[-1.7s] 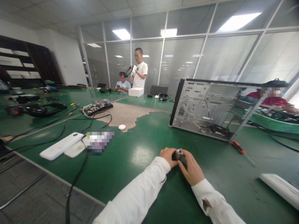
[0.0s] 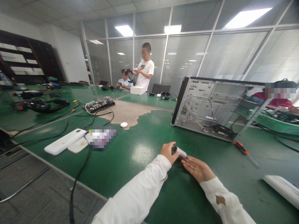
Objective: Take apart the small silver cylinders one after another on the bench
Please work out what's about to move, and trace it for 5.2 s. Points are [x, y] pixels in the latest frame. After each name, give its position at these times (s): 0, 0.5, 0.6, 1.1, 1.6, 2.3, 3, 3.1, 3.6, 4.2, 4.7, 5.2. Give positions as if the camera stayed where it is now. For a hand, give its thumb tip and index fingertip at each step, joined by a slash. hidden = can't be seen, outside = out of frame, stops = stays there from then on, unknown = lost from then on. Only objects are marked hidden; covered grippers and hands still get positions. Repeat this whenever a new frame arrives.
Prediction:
small silver cylinder: [180, 152] [180, 153] [180, 153] [182, 154] [188, 160] [191, 156] [190, 153] [189, 153] [184, 152] [188, 159] [191, 158] [193, 155]
left hand: [179, 153]/[176, 143] [180, 154]/[178, 143] [181, 154]/[179, 144] [183, 158]/[185, 148] [188, 165]/[194, 155] [191, 166]/[193, 153] [186, 151]/[187, 157] [186, 151]/[185, 156] [186, 158]/[181, 151] [186, 161]/[190, 158] [190, 164]/[193, 153] [189, 167]/[188, 151]
right hand: [188, 160]/[188, 157] [188, 162]/[186, 159] [188, 161]/[186, 159] [190, 158]/[187, 158] [191, 157]/[189, 157] [195, 155]/[197, 153] [190, 157]/[198, 150] [190, 157]/[197, 150] [194, 155]/[193, 152] [192, 158]/[192, 157] [192, 156]/[190, 156] [194, 155]/[197, 150]

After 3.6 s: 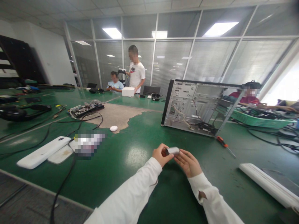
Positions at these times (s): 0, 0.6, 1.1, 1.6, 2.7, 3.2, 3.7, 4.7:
small silver cylinder: [172, 151] [176, 157] [178, 157] [180, 154] [173, 157] stops
left hand: [174, 157]/[170, 151] [173, 160]/[177, 157] [177, 163]/[180, 151] [177, 165]/[176, 150] [175, 165]/[172, 155] [175, 164]/[172, 155] stops
right hand: [181, 154]/[180, 150] [180, 156]/[180, 155] [179, 155]/[178, 155] [181, 154]/[183, 149] [175, 157]/[175, 149] [178, 155]/[175, 151] [181, 152]/[180, 150] [192, 148]/[192, 147]

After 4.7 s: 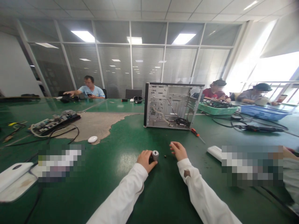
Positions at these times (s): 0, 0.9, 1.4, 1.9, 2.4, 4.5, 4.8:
small silver cylinder: [154, 156] [154, 156] [154, 156] [154, 156] [154, 156] [253, 185] [253, 187]
right hand: [170, 145]/[171, 144] [174, 145]/[174, 145] [172, 145]/[173, 146] [169, 147]/[169, 146] [159, 160]/[155, 150] [250, 192]/[257, 182] [179, 170]/[173, 157]

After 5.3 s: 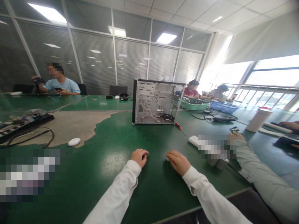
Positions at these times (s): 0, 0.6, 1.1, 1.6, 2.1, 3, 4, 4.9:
small silver cylinder: [213, 161] [213, 161] [213, 161] [213, 161] [215, 157] [148, 149] stops
right hand: [171, 158]/[165, 156] [226, 158]/[227, 156] [225, 158]/[225, 156] [228, 160]/[226, 155] [211, 156]/[210, 151] [148, 155]/[146, 141] [154, 152]/[148, 146] [155, 149]/[152, 142]

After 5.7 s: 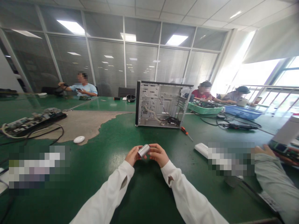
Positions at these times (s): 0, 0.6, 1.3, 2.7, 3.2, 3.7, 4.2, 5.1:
small silver cylinder: [143, 151] [140, 149] [143, 149] [149, 155] [150, 157] [150, 152] [147, 154] [143, 155]
left hand: [139, 147]/[143, 147] [136, 146]/[140, 145] [141, 150]/[140, 143] [148, 159]/[146, 143] [151, 164]/[149, 145] [148, 161]/[145, 145] [144, 163]/[145, 150] [143, 159]/[144, 152]
right hand: [150, 154]/[150, 147] [148, 156]/[147, 146] [149, 153]/[149, 144] [150, 150]/[146, 152] [150, 151]/[148, 148] [150, 155]/[150, 143] [150, 161]/[148, 147] [148, 159]/[146, 152]

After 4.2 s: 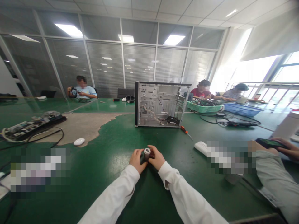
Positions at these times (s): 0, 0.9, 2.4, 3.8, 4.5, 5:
small silver cylinder: [147, 154] [143, 155] [145, 153] [141, 153] stops
left hand: [145, 163]/[145, 150] [143, 159]/[144, 152] [145, 160]/[146, 151] [126, 145]/[127, 146] [126, 144]/[125, 149] [126, 145]/[125, 149]
right hand: [150, 160]/[147, 147] [148, 159]/[146, 152] [149, 152]/[148, 151] [168, 142]/[169, 142] [168, 140]/[170, 146] [157, 147]/[157, 143]

